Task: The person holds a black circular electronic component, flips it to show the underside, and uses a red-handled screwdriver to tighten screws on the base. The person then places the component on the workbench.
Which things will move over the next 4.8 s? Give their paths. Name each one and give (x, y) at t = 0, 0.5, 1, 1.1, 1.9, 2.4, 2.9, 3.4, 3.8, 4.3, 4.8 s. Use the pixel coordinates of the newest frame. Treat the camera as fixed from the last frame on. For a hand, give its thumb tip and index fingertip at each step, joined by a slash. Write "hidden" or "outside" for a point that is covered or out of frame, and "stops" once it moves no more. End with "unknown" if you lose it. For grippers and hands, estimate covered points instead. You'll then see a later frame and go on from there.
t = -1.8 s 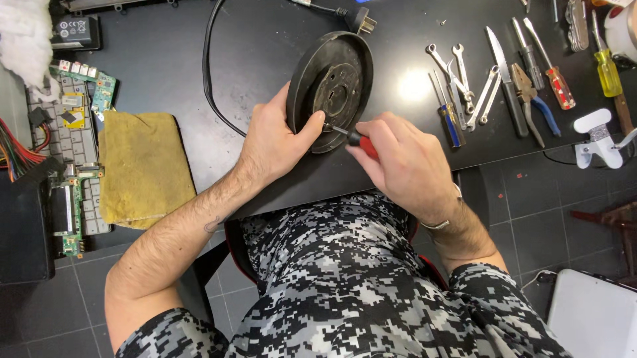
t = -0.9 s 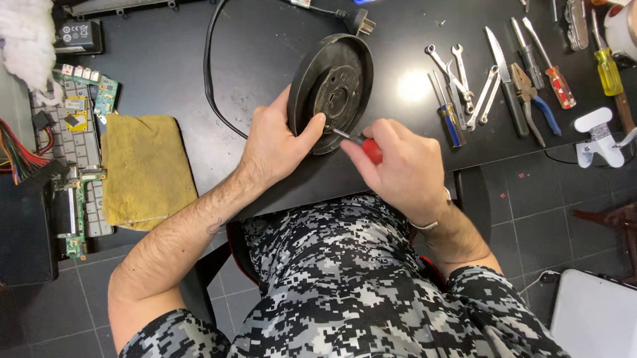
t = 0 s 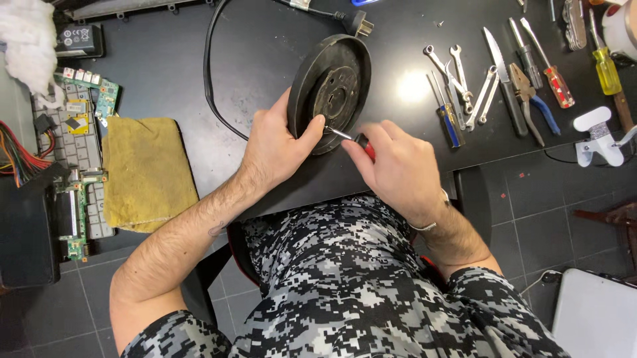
left hand: (320, 114)/(314, 107) (320, 117)/(321, 101) (320, 120)/(320, 97) (320, 121)/(321, 98) (319, 121)/(320, 97) (320, 121)/(320, 99) (317, 118)/(318, 93) (318, 120)/(317, 96) (318, 119)/(317, 95) (318, 123)/(317, 90) (319, 124)/(313, 79)

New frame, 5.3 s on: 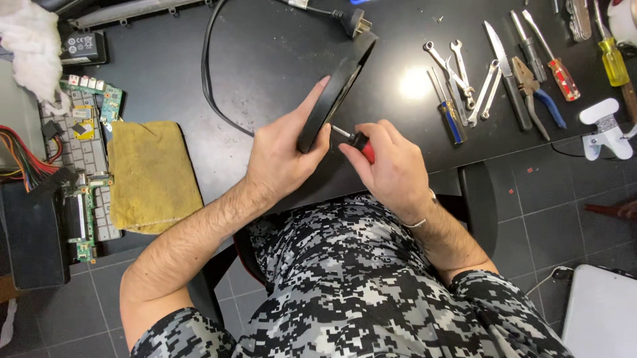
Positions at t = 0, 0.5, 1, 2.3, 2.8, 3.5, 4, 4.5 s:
black circular appliance base with power cord: (336, 92) (331, 81) (329, 81) (328, 81) (330, 82) (330, 87) (335, 88) (325, 77)
stubby red and black screwdriver: (359, 141) (342, 135) (336, 132) (345, 137) (339, 140) (340, 138) (344, 139) (338, 139)
left hand: (324, 125)/(319, 81) (319, 117)/(314, 72) (321, 117)/(314, 77) (314, 116)/(312, 75) (317, 117)/(315, 77) (316, 118)/(317, 78) (319, 121)/(322, 81) (317, 114)/(310, 74)
right hand: (346, 145)/(357, 128) (341, 142)/(341, 126) (341, 144)/(337, 129) (336, 137)/(332, 126) (326, 141)/(327, 118) (323, 139)/(318, 113) (334, 142)/(321, 124) (328, 147)/(323, 124)

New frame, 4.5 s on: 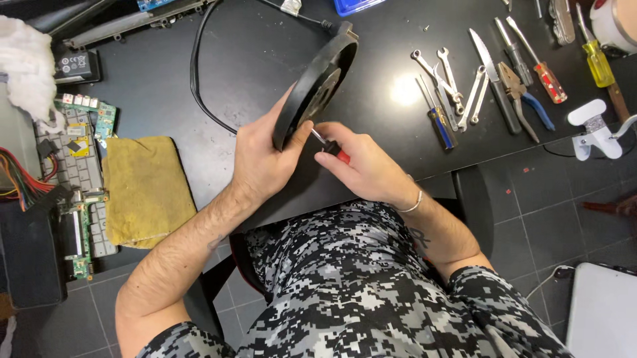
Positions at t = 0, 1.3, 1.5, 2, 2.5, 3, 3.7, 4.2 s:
black circular appliance base with power cord: (317, 89) (308, 88) (308, 88) (309, 90) (311, 93) (313, 102) (318, 106) (321, 104)
stubby red and black screwdriver: (331, 148) (432, 9) (430, 17) (430, 11) (468, 22) (357, 100) (353, 108) (347, 116)
left hand: (310, 125)/(301, 87) (302, 113)/(294, 95) (303, 112)/(295, 94) (300, 110)/(295, 88) (303, 112)/(295, 90) (313, 114)/(307, 112) (315, 129)/(308, 132) (317, 132)/(314, 116)
right hand: (322, 156)/(317, 134) (436, 21)/(435, 15) (423, 28)/(428, 18) (429, 20)/(436, 22) (438, 16)/(444, 23) (329, 92)/(335, 87) (333, 97)/(338, 95) (338, 100)/(331, 102)

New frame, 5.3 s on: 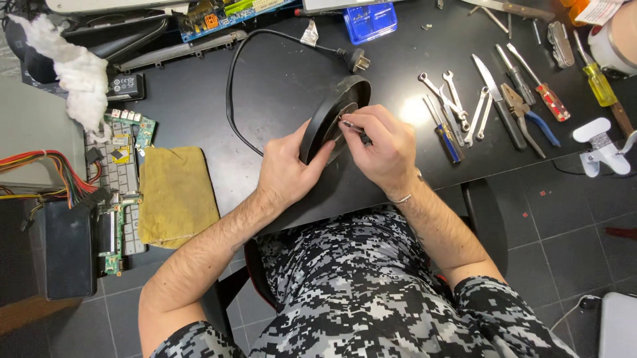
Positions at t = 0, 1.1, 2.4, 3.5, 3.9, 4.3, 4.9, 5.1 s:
stubby red and black screwdriver: (359, 131) (352, 123) (363, 129) (362, 129) (366, 133) (371, 137) stops
left hand: (329, 143)/(327, 121) (328, 142)/(322, 108) (321, 137)/(317, 111) (323, 133)/(313, 98) (339, 143)/(320, 107) (340, 144)/(324, 105) stops
right hand: (346, 117)/(344, 119) (343, 120)/(348, 124) (359, 126)/(356, 118) (358, 126)/(357, 118) (363, 130)/(361, 124) (364, 133)/(365, 127) stops

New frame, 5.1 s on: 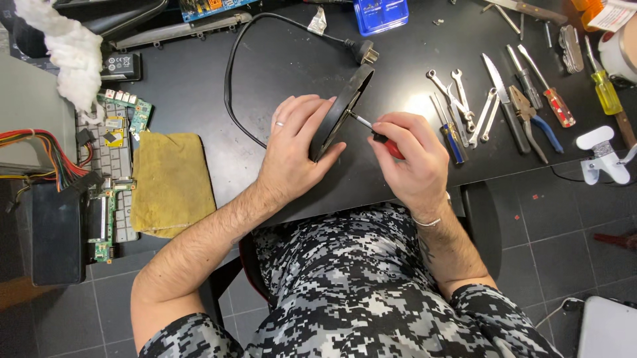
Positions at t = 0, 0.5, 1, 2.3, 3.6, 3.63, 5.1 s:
left hand: (346, 143)/(333, 101) (345, 145)/(337, 102) (345, 145)/(338, 102) (345, 143)/(335, 100) (339, 141)/(334, 103) (339, 140)/(333, 102) (334, 136)/(336, 103)
right hand: (372, 131)/(375, 126) (373, 132)/(376, 128) (374, 133)/(376, 129) (372, 132)/(378, 121) (368, 139)/(388, 127) stops

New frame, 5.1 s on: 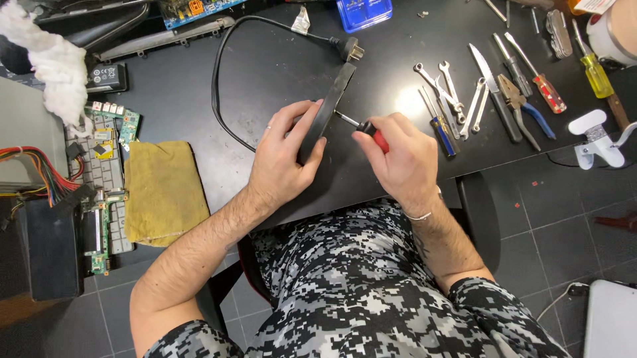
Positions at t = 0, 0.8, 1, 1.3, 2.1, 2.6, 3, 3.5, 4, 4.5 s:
right hand: (357, 132)/(371, 124) (354, 134)/(372, 124) (355, 135)/(367, 127) (355, 134)/(368, 125) (347, 138)/(374, 127) (346, 145)/(371, 129) (357, 137)/(361, 135) (355, 137)/(361, 133) (357, 133)/(364, 137) (356, 132)/(361, 127)

